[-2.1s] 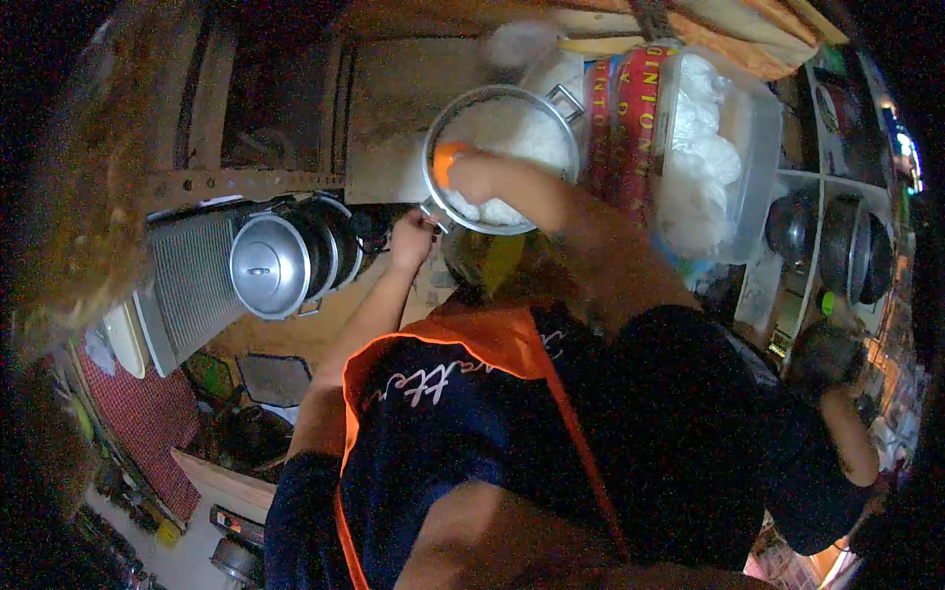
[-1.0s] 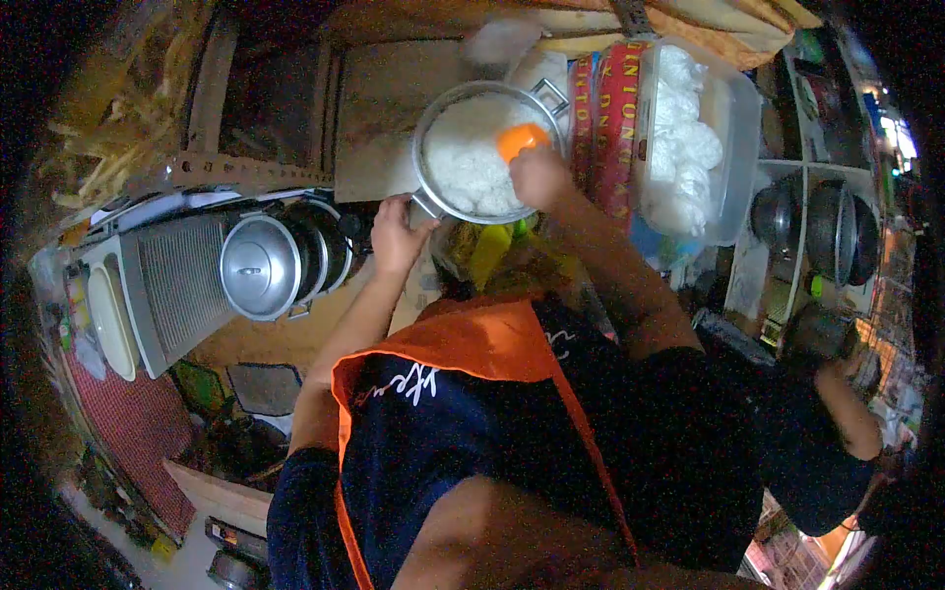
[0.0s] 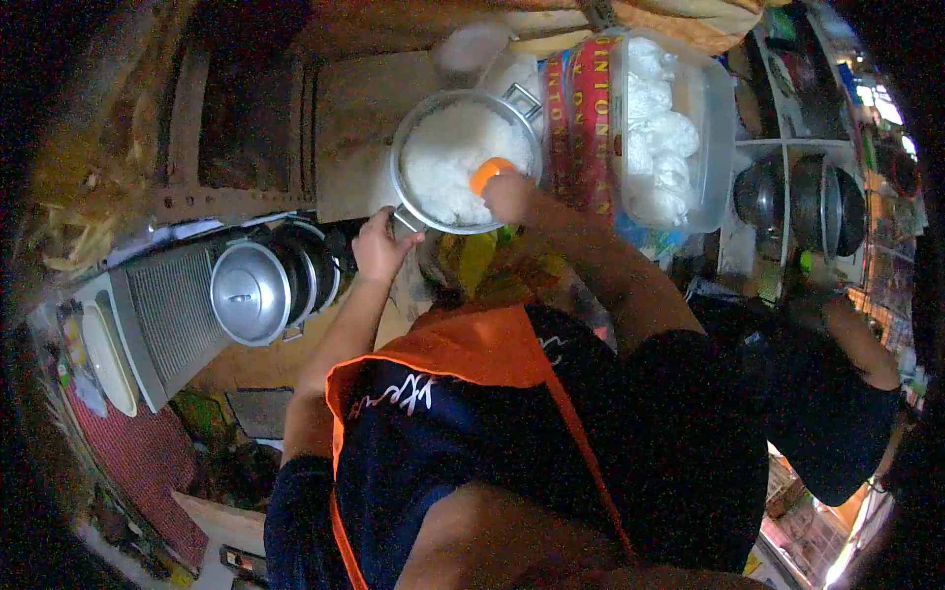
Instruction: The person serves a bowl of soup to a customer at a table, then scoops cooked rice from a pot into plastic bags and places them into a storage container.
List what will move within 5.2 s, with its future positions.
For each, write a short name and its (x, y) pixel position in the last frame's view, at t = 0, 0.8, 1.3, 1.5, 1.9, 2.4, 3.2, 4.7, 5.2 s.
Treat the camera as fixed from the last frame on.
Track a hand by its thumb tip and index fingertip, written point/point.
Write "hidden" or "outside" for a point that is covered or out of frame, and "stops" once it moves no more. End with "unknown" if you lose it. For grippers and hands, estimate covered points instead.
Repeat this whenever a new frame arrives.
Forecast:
orange measuring cup: (492, 177) (490, 168) (478, 138) (461, 172) (470, 148) (461, 158) (498, 178) (511, 188) (511, 188)
clear plastic bag: hidden hidden hidden hidden hidden hidden hidden (433, 249) (394, 235)
left hand: (421, 237)/(391, 211) (424, 238)/(394, 214) (423, 244)/(394, 213) (424, 242)/(396, 215) (425, 241)/(397, 213) (425, 242)/(397, 216) (443, 7)/(426, 7) (374, 265)/(374, 263) (337, 234)/(341, 227)
right hand: (494, 198)/(498, 197) (479, 180)/(485, 183) (483, 176)/(483, 174) (470, 197)/(471, 196) (470, 170)/(475, 171) (485, 187)/(484, 185) (515, 192)/(513, 189) (450, 197)/(442, 170) (448, 220)/(419, 214)

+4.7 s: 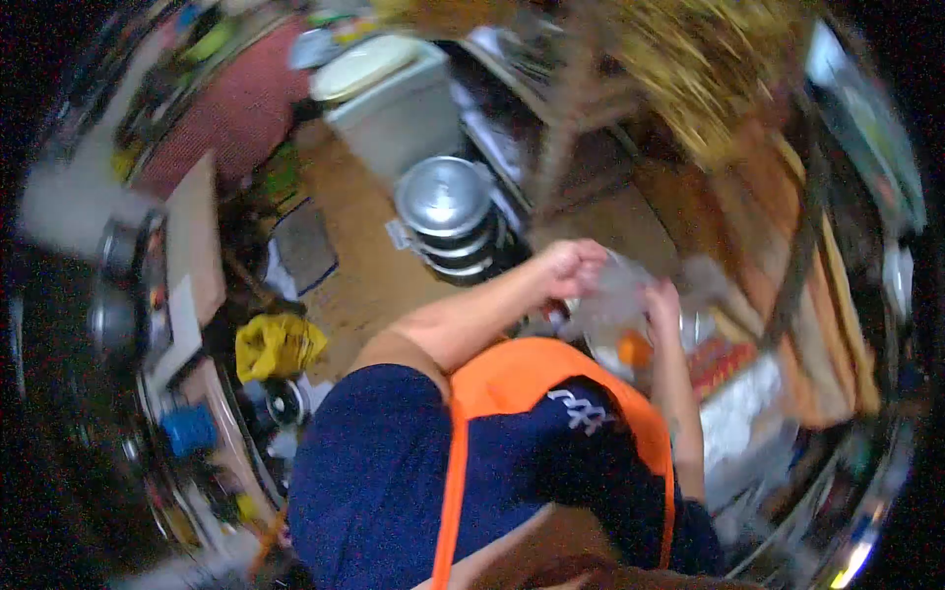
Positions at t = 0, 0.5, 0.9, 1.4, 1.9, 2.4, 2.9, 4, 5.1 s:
orange measuring cup: (633, 350) (633, 350) (628, 337) (639, 330) (612, 322) (588, 327) (631, 323) (670, 290) (626, 340)
clear plastic bag: (613, 295) (608, 268) (606, 229) (583, 252) (569, 278) (560, 286) (584, 243) (651, 312) (663, 286)
left hand: (604, 258)/(603, 257) (582, 230)/(586, 231) (563, 197)/(562, 198) (567, 274)/(560, 259) (572, 304)/(576, 278) (570, 309)/(570, 276) (576, 225)/(581, 210) (673, 269)/(677, 276) (691, 260)/(691, 263)
right hand: (640, 290)/(649, 277) (624, 299)/(619, 277) (660, 315)/(663, 310) (652, 332)/(656, 329) (619, 336)/(616, 331) (600, 337)/(599, 333) (656, 330)/(658, 334) (678, 299)/(681, 295) (642, 293)/(654, 287)

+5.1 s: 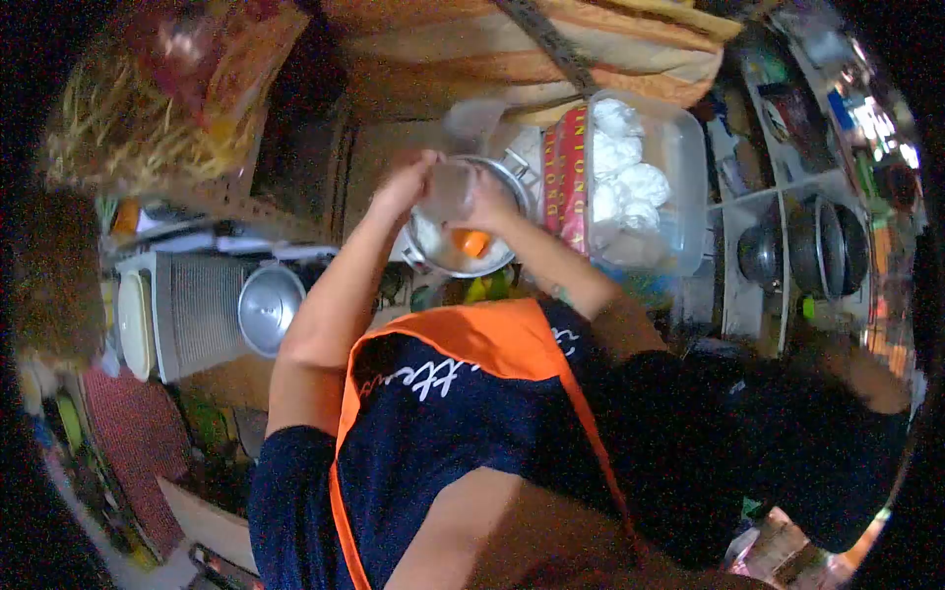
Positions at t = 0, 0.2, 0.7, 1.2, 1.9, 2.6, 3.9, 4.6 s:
clear plastic bag: (449, 193) (436, 164) (490, 192) (489, 225) (505, 148) (494, 240) (731, 175) (731, 175)
clear plastic bag: hidden hidden hidden hidden hidden hidden (510, 134) (453, 216)
left hand: (436, 155)/(442, 154) (455, 177)/(450, 149) (513, 222)/(516, 207) (509, 229)/(510, 222) (494, 179)/(490, 180) (516, 211)/(521, 205) (395, 291)/(392, 292) (407, 210)/(442, 222)
right hand: (452, 208)/(457, 191) (438, 204)/(439, 187) (466, 146)/(469, 124) (538, 243)/(552, 229) (513, 200)/(524, 201) (541, 231)/(550, 225) (531, 122)/(532, 110) (480, 201)/(482, 185)

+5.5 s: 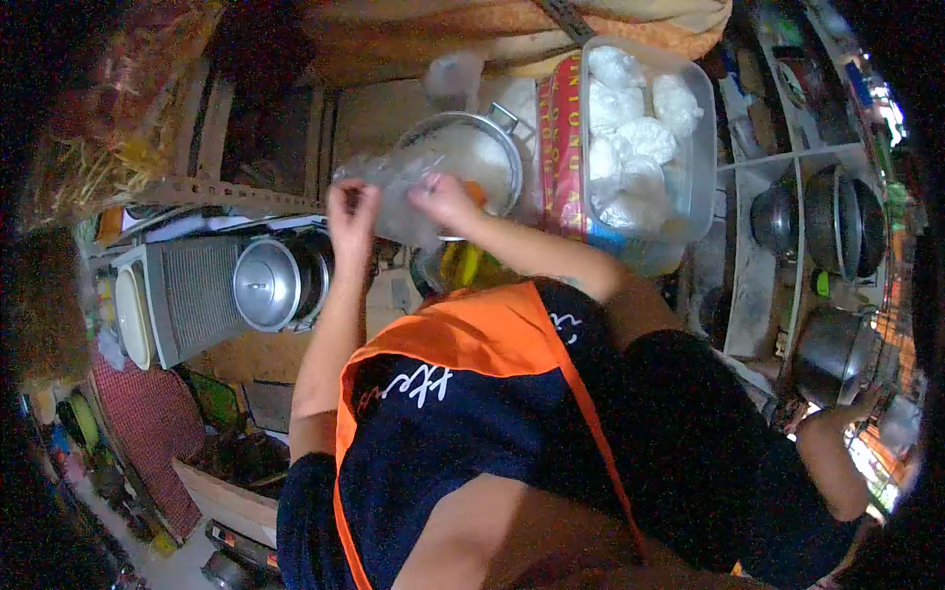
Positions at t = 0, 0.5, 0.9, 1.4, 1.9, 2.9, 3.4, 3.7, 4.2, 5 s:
orange measuring cup: (471, 195) (465, 197) (461, 199) (457, 201) (438, 153) (445, 214) (473, 170) (481, 172) (497, 112) (477, 114)
clear plastic bag: (390, 192) (406, 212) (369, 189) (319, 231) (367, 235) (395, 245) (389, 175) (456, 173) (465, 162) (439, 165)
left hand: (368, 194)/(352, 190) (369, 210)/(363, 202) (333, 208)/(334, 201) (300, 240)/(299, 239) (397, 236)/(379, 217) (394, 237)/(369, 224) (395, 130)/(392, 132) (479, 123)/(480, 126) (460, 129)/(454, 125) (417, 124)/(416, 131)
right hand: (408, 195)/(407, 191) (420, 177)/(419, 176) (414, 206)/(402, 202) (467, 213)/(459, 198) (454, 175)/(456, 175) (456, 215)/(457, 219) (508, 153)/(511, 160) (506, 157)/(513, 165) (492, 133)/(488, 131) (458, 92)/(466, 97)

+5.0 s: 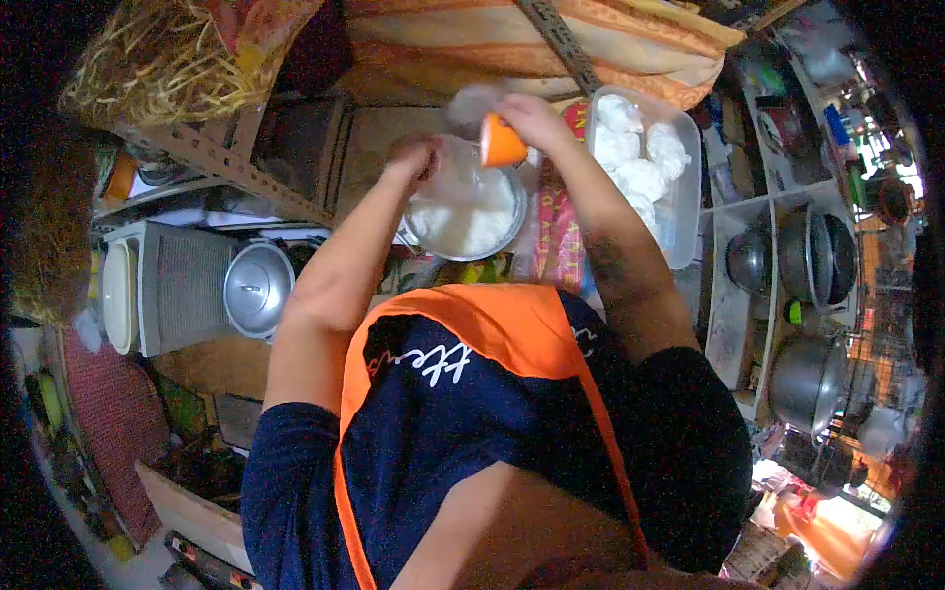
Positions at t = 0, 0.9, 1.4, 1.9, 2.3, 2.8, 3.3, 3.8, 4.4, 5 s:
orange measuring cup: (502, 142) (487, 198) stops
clear plastic bag: (458, 184) (459, 178) (466, 160) (456, 129) (491, 203) (485, 162) (511, 196) (528, 175) (585, 245) (582, 304)
left hand: (442, 143)/(440, 149) (451, 167)/(446, 171) (483, 220)/(474, 163) (489, 183)/(493, 172) (477, 206)/(478, 198) (507, 140)/(501, 145) (529, 191)/(546, 184) (598, 188)/(596, 177) (622, 226)/(631, 222) (564, 283)/(559, 245)
right hand: (490, 119)/(493, 125) (488, 173)/(490, 139) (476, 178)/(490, 177) (415, 211)/(399, 171) (535, 223)/(526, 209) (519, 162)/(529, 165) (578, 186)/(572, 170) (622, 217)/(631, 206) (658, 235)/(664, 233) (673, 268)/(688, 266)

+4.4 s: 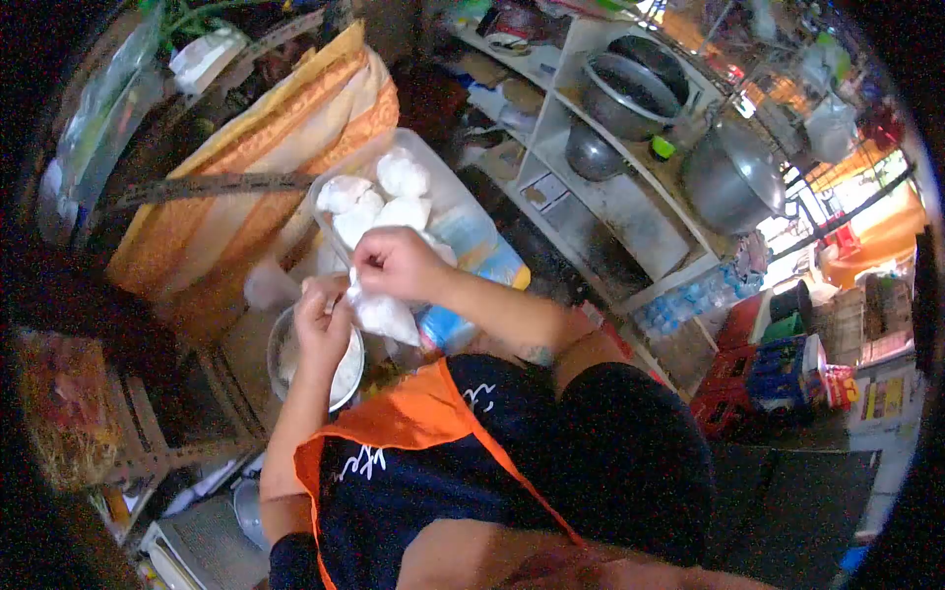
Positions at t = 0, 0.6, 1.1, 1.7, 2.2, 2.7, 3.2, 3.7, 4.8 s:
clear plastic bag: (381, 313) (454, 339) (492, 352) (376, 183) stops
clear plastic bag: hidden hidden hidden hidden hidden (255, 283) (259, 289) (236, 258) (253, 409)
left hand: (344, 299)/(344, 291) (403, 348)/(379, 322) (422, 361)/(426, 350) (332, 393)/(335, 390) (277, 450)/(282, 450) (257, 441)/(263, 439) (257, 333)/(245, 324) (271, 311)/(266, 308) (254, 414)/(252, 418)
right hand: (364, 280)/(367, 274) (476, 249)/(487, 235) (491, 342)/(480, 333) (377, 120)/(390, 110) (264, 279)/(258, 266) (250, 263)/(254, 255) (257, 270)/(262, 264) (237, 232)/(242, 231) (266, 407)/(262, 396)

